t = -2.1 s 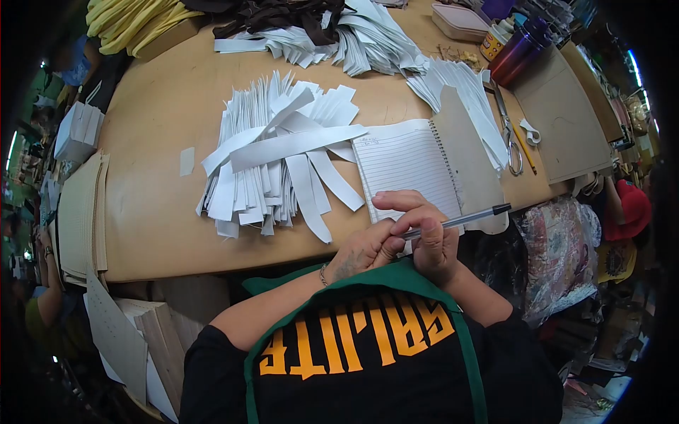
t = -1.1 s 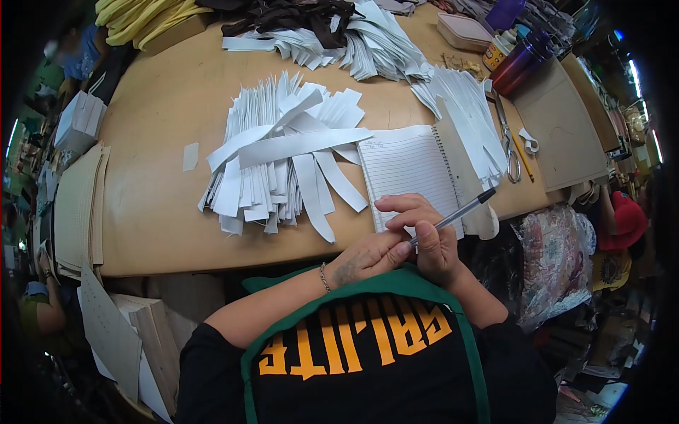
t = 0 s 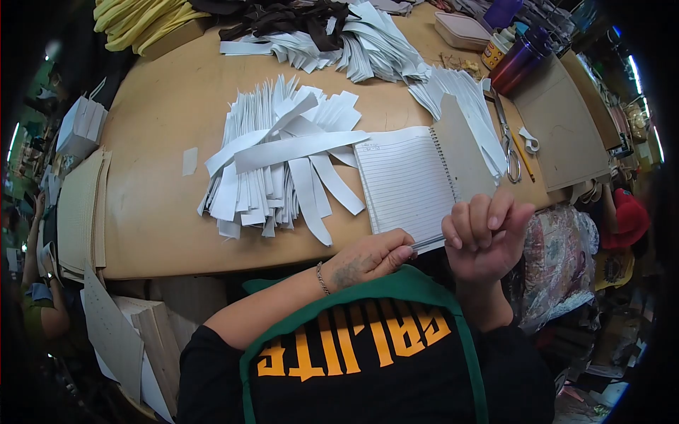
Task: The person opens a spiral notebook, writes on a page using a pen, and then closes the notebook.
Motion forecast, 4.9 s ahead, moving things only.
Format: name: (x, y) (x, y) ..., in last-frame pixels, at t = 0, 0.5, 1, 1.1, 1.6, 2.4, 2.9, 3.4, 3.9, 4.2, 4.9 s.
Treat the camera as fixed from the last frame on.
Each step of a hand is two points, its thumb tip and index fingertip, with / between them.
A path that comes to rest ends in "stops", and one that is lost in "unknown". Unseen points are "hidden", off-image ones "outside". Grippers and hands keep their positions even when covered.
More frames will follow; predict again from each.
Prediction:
clear ballpoint pen with black cap: (430, 245) (432, 250) (431, 259) (431, 259) (428, 258) (421, 256) (429, 215) (431, 202) (437, 185) (436, 191) (440, 194)
left hand: (412, 253)/(414, 254) (413, 256)/(409, 269) (408, 252)/(398, 283) (407, 251)/(397, 283) (407, 250)/(401, 278) (407, 262)/(415, 276) (396, 239)/(403, 254) (400, 236)/(410, 240) (413, 267)/(413, 259) (414, 270)/(413, 261) (411, 282)/(415, 265)
right hand: (535, 205)/(495, 226) (556, 232)/(503, 245) (558, 246)/(500, 260) (558, 246)/(499, 260) (552, 251)/(493, 262) (523, 252)/(474, 253) (446, 228)/(412, 207) (417, 214)/(410, 207) (421, 188)/(421, 182) (422, 192)/(423, 186) (418, 192)/(419, 188)

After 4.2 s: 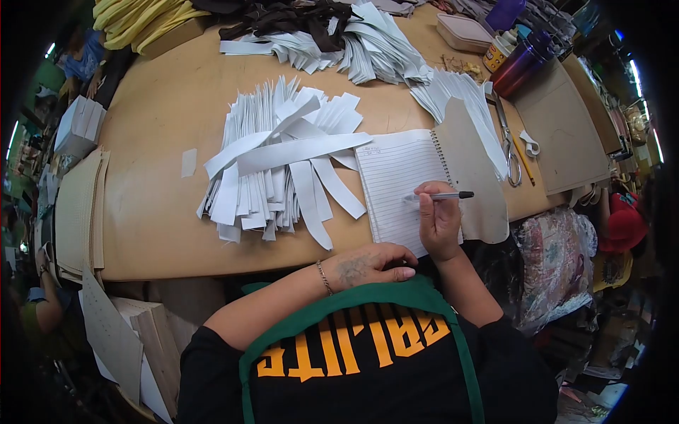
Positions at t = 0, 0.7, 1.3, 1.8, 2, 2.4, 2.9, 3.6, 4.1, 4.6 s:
clear ballpoint pen with black cap: (438, 196) (442, 198) (441, 199) (440, 199) (440, 200) (440, 200) (417, 235) (410, 219) (436, 241) (449, 270)
left hand: (415, 275)/(414, 265) (413, 287)/(417, 270) (413, 286)/(416, 269) (249, 239)/(255, 187) (114, 187)/(112, 177) (153, 207)/(139, 201) (352, 243)/(359, 217) (380, 258)/(393, 262) (397, 285)/(404, 270) (399, 311)/(395, 300)
right hand: (424, 197)/(425, 190) (420, 197)/(421, 192) (419, 197)/(420, 194) (416, 197)/(419, 194) (416, 199)/(419, 195) (416, 195)/(419, 192) (372, 248)/(365, 232) (387, 249)/(377, 244) (402, 265)/(395, 259) (405, 294)/(398, 282)

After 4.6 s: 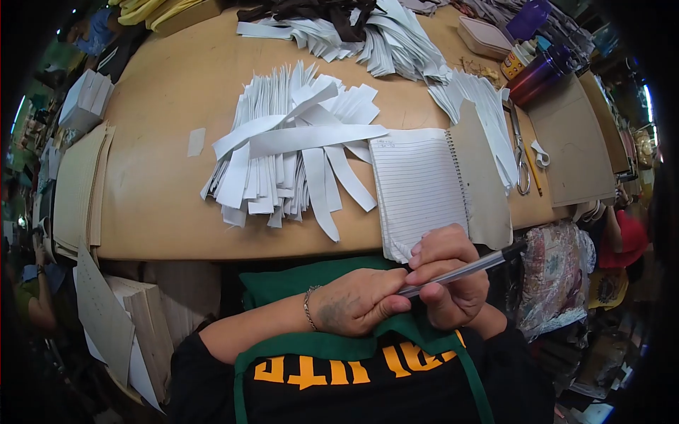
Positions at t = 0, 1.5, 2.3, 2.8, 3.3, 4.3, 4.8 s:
clear ballpoint pen with black cap: (463, 271) (432, 119) (427, 119) (433, 118) (428, 118) (438, 119) (437, 120)
left hand: (409, 309)/(403, 298) (400, 198)/(391, 177) stops
right hand: (419, 292)/(412, 279) (395, 118)/(410, 128) (394, 120)/(404, 129) (399, 116)/(411, 129) (394, 119)/(405, 129) (408, 109)/(415, 126) (407, 109)/(415, 126)

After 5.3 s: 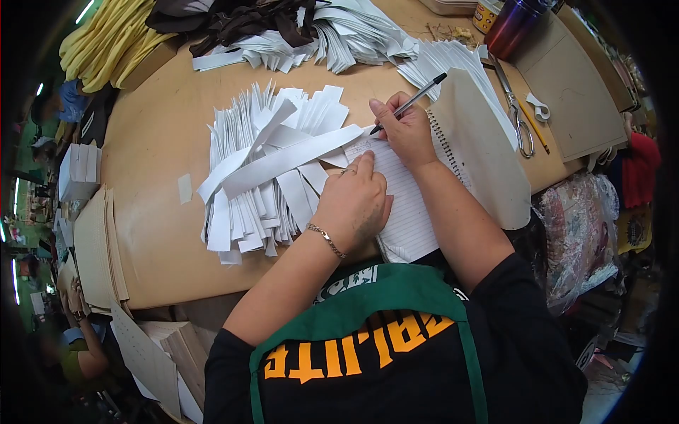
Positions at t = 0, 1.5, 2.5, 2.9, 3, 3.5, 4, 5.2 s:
clear ballpoint pen with black cap: (407, 104) (403, 103) (402, 109) (401, 110) (401, 110) (403, 108) (400, 110) (418, 216)
left hand: (387, 198)/(372, 183) (389, 199)/(370, 186) (388, 199)/(369, 185) (388, 198)/(370, 186) (388, 198)/(370, 186) (388, 199)/(369, 186) (388, 199)/(369, 186) (378, 275)/(349, 275)
right hand: (371, 102)/(385, 118) (365, 111)/(385, 123) (363, 119)/(383, 128) (364, 122)/(380, 129) (365, 121)/(380, 129) (367, 116)/(383, 127) (366, 120)/(380, 129) (364, 265)/(374, 255)

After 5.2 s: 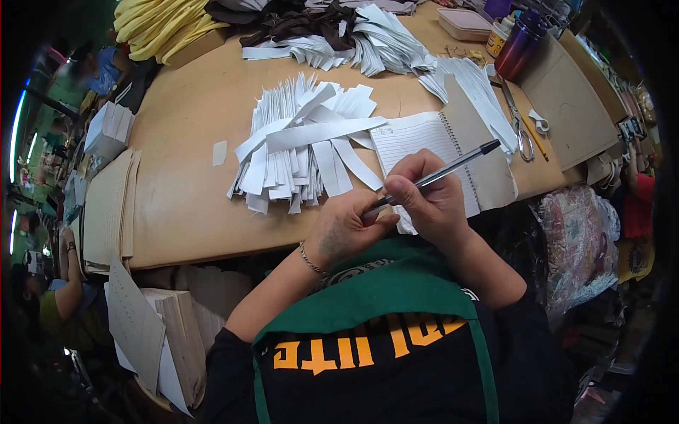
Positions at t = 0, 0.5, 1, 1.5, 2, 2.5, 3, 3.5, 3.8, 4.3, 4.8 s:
clear ballpoint pen with black cap: (431, 178) (419, 207) (414, 232) (388, 256) (420, 233) (456, 205) (466, 181) (473, 166) hidden hidden hidden
spiral notebook with light blue cover: (422, 148) (422, 148) (422, 148) (422, 148) (422, 148) (422, 148) (422, 148) (430, 160) (431, 154) (425, 162) (449, 135)
left hand: (395, 222)/(369, 220) (389, 229)/(384, 220) (394, 239)/(402, 226) (398, 247)/(397, 240) (394, 266)/(398, 257) (414, 255)/(410, 231) (394, 222)/(392, 203) (398, 211)/(395, 202) (410, 210)/(410, 192) (413, 214)/(419, 198) (417, 144)/(421, 140)
right hand: (390, 182)/(397, 185) (400, 208)/(379, 213) (383, 231)/(363, 230) (358, 255)/(342, 229) (426, 241)/(410, 267) (423, 204)/(414, 193) (448, 173)/(455, 150) (481, 224)/(514, 190) (452, 232)/(454, 204) (465, 212)/(467, 193) (474, 211)/(487, 179)

